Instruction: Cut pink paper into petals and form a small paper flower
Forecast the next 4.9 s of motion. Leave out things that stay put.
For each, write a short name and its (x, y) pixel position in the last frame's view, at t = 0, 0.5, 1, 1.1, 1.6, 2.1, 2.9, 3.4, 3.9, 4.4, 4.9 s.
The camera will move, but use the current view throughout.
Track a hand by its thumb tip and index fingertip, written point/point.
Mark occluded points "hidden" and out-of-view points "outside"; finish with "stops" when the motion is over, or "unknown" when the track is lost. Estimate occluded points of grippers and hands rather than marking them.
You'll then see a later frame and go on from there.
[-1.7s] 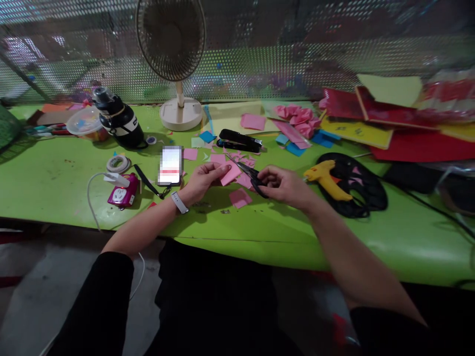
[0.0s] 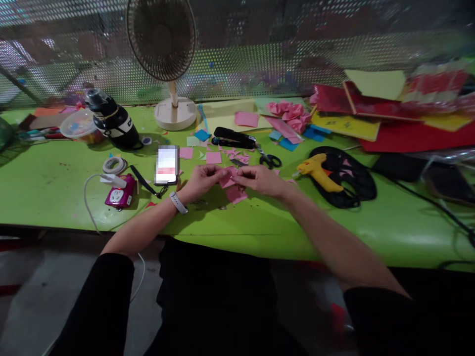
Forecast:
yellow and black utility knife: (265, 178) (265, 178) (265, 178) (265, 178) (265, 178) (265, 178) (268, 171) (268, 167) stops
pink paper piece, folded: (229, 178) (227, 175) (230, 173) (232, 173) (232, 174) (233, 176) (225, 165) (218, 161) stops
left hand: (231, 172)/(227, 178) (232, 186)/(229, 171) (231, 186)/(229, 173) (228, 184)/(225, 171) (230, 181)/(226, 170) (231, 176)/(226, 175) (221, 162)/(216, 168) (217, 158)/(212, 165) (219, 159)/(214, 166) stops
right hand: (228, 180)/(234, 186) (231, 181)/(241, 188) (233, 177)/(242, 185) (234, 176)/(243, 184) (231, 185)/(242, 189) (235, 189)/(238, 192) (262, 179)/(261, 170) (265, 175)/(256, 163) (268, 176)/(260, 165) stops

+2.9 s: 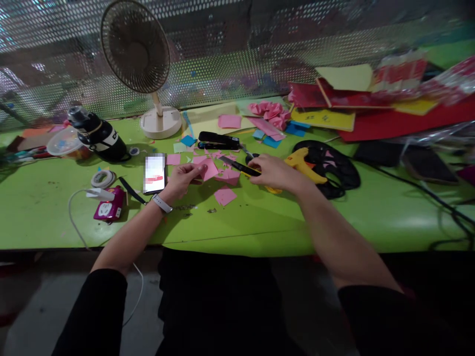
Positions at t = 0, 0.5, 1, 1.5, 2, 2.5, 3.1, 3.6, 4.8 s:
pink paper piece, folded: (210, 169) (204, 166) (206, 167) (207, 167) (207, 168) (206, 169) (208, 172) (207, 171) (198, 166)
left hand: (206, 167)/(203, 173) (202, 163)/(199, 170) (204, 164)/(200, 171) (204, 165)/(202, 171) (204, 166)/(202, 171) (205, 168)/(202, 171) (210, 171)/(207, 173) (208, 169)/(205, 173) (196, 165)/(196, 170)
right hand: (250, 179)/(248, 171) (251, 175)/(241, 164) (253, 176)/(245, 166) (253, 176)/(244, 167) (255, 177)/(245, 168) (251, 179)/(241, 171) (248, 183)/(236, 175) (243, 185)/(230, 177) (248, 180)/(244, 176)

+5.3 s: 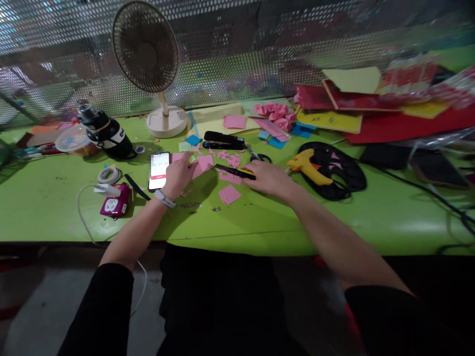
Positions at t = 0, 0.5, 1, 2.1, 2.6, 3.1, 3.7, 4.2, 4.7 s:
pink paper piece, folded: (197, 170) (219, 179) (222, 175) (222, 176) (222, 176) (222, 176) (224, 178) (224, 177) (229, 177)
left hand: (197, 164)/(194, 155) (220, 174)/(216, 177) (222, 178)/(221, 169) stops
right hand: (241, 178)/(240, 175) (228, 186)/(223, 186) (230, 178)/(228, 179) (229, 179)/(229, 173) (228, 179)/(228, 164) (227, 179)/(228, 172) (227, 177)/(233, 179) (226, 185)/(227, 187) (229, 186)/(230, 185)

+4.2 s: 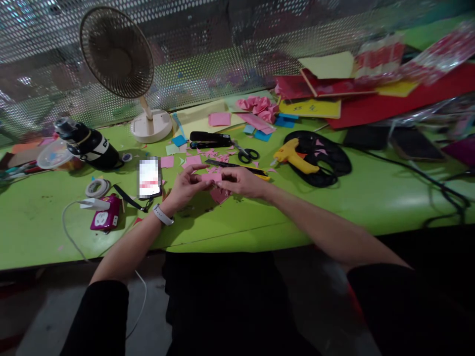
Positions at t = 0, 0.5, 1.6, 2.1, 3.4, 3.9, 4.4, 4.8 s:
pink paper piece, folded: (212, 178) (217, 177) (212, 177) (212, 179) (210, 190) (211, 191) (200, 190) (199, 190)
left hand: (212, 183)/(208, 168) (211, 183)/(207, 169) (212, 186)/(208, 166) (212, 187)/(208, 168) (213, 196)/(213, 181) (201, 196)/(208, 179) (200, 189)/(200, 190) (198, 183)/(196, 187)
right hand: (215, 187)/(216, 187) (217, 188)/(219, 186) (220, 187)/(222, 188) (220, 188)/(221, 192) (222, 199)/(222, 200) (220, 199)/(220, 202) (225, 123)/(224, 123) (219, 129)/(221, 125)

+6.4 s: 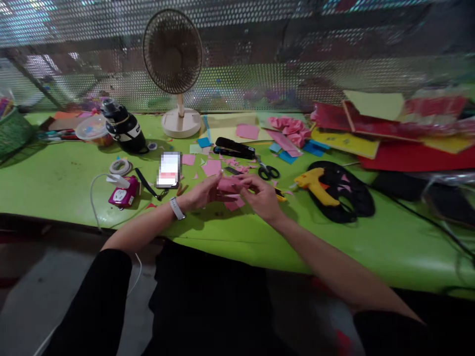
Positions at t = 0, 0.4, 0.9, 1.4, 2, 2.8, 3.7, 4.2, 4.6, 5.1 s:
left hand: (231, 178)/(240, 182) (236, 195)/(240, 189) (236, 195)/(240, 190) (235, 195)/(240, 191) (234, 192)/(236, 182) (232, 191)/(230, 177) (232, 192)/(231, 177) (230, 188)/(225, 175) (231, 190)/(227, 175) (227, 187)/(226, 169)

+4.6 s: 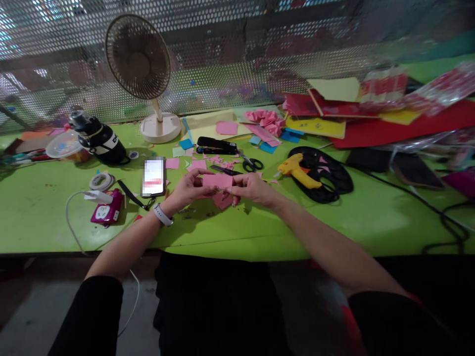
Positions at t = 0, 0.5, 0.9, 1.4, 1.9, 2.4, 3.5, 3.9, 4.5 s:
pink paper sheet: (217, 181) (219, 180) (218, 171) (211, 172) (220, 186) (220, 186) (221, 186) (223, 186) (222, 190)
left hand: (217, 190)/(212, 176) (213, 188)/(210, 170) (209, 173)/(211, 176) (207, 170)/(205, 179) (217, 183)/(210, 191) (220, 192)/(218, 190) (222, 191)/(222, 194) (221, 189)/(220, 193) (226, 198)/(220, 199)
right hand: (224, 192)/(226, 193) (225, 192)/(226, 193) (223, 183)/(223, 186) (225, 186)/(223, 185) (225, 195)/(218, 194) (221, 190)/(221, 191) (221, 188)/(226, 193) (225, 181)/(230, 180) (222, 187)/(226, 192)

